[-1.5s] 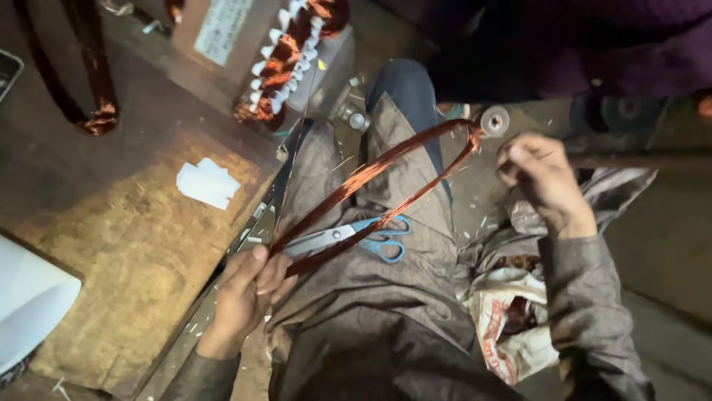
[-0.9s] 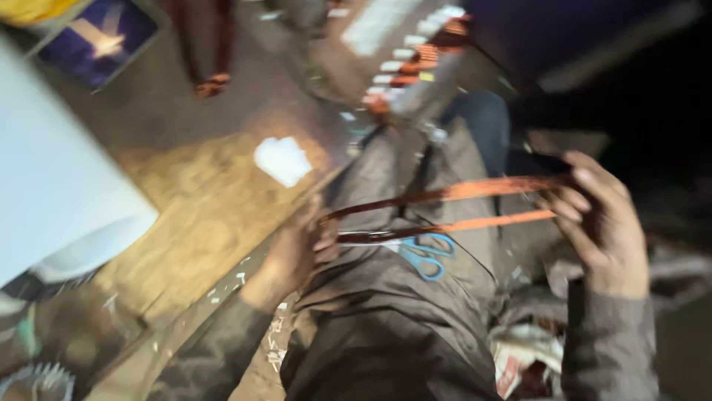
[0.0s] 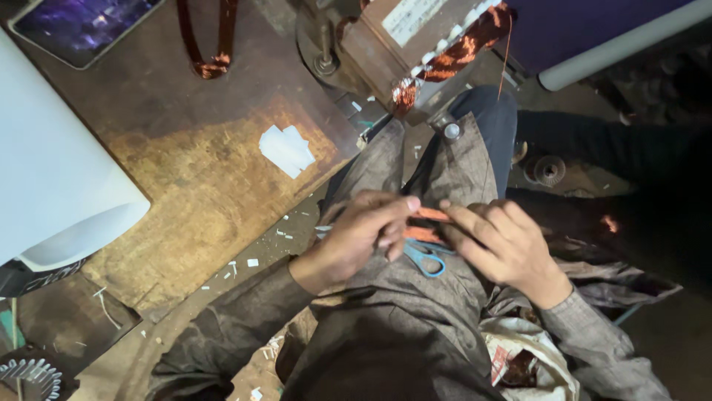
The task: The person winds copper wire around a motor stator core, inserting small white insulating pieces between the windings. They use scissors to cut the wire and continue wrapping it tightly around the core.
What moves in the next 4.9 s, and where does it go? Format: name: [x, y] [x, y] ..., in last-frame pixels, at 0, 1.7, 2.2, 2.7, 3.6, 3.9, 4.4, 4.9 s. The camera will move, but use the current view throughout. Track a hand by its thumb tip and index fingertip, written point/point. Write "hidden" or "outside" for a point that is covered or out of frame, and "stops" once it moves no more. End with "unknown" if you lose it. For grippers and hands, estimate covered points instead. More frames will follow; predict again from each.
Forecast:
long copper wire coil: [428, 223] [499, 86] [500, 90] [501, 89] [486, 94] [493, 96] [492, 101] [502, 137]
left hand: [407, 198]/[388, 229] outside unknown
right hand: [463, 233]/[454, 217] [484, 83]/[503, 68] [471, 79]/[495, 67] [483, 82]/[501, 66] [450, 111]/[487, 93] [456, 97]/[472, 86] [452, 101]/[471, 90] [411, 148]/[421, 149]

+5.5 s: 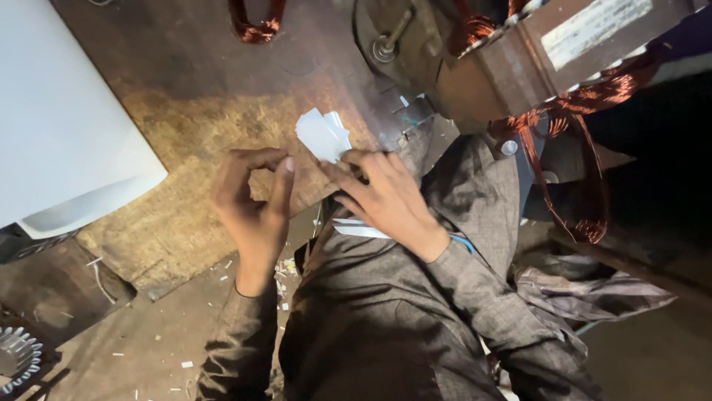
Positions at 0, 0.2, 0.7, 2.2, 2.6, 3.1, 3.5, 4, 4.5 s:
blue-handled scissors: [384, 232] [384, 232] [384, 232] [429, 249] [428, 248] stops
white insulating strip: [337, 154] [345, 169] [402, 215] [405, 201] [440, 231] [454, 255] [525, 140] [510, 117] hidden
left hand: [288, 161]/[280, 157] [318, 181]/[310, 168] [401, 217]/[401, 209] [412, 203]/[413, 196] [447, 234]/[445, 230] [451, 266]/[452, 253] [449, 147]/[411, 95] [452, 132]/[435, 45] [333, 140]/[315, 109]
right hand: [347, 195]/[334, 166] [352, 188]/[352, 180] [439, 259]/[439, 234] [460, 280]/[461, 261] [454, 243]/[469, 227] [454, 257]/[462, 248] [529, 178]/[547, 178] [452, 166]/[530, 117] [447, 251]/[464, 237]

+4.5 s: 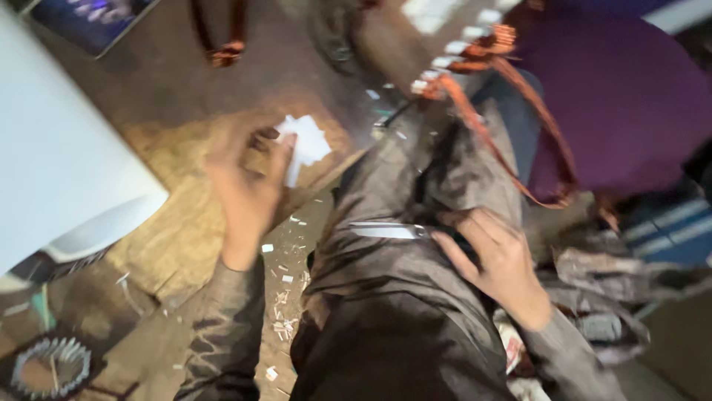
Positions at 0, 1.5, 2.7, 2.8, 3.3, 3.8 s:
blue-handled scissors: [412, 232] [430, 216] [437, 227] [437, 226] [443, 248] [443, 248]
white insulating strip: [293, 169] [376, 173] [395, 185] [395, 185] [438, 203] [422, 223]
left hand: [301, 140]/[279, 113] [390, 170]/[395, 170] [407, 183]/[411, 181] [408, 184]/[412, 181] [451, 209]/[457, 206] [445, 227]/[441, 211]
right hand: [438, 233]/[451, 218] [424, 255]/[453, 249] [432, 270]/[443, 270] [433, 269]/[443, 270] [454, 225]/[462, 200] [450, 219]/[455, 211]

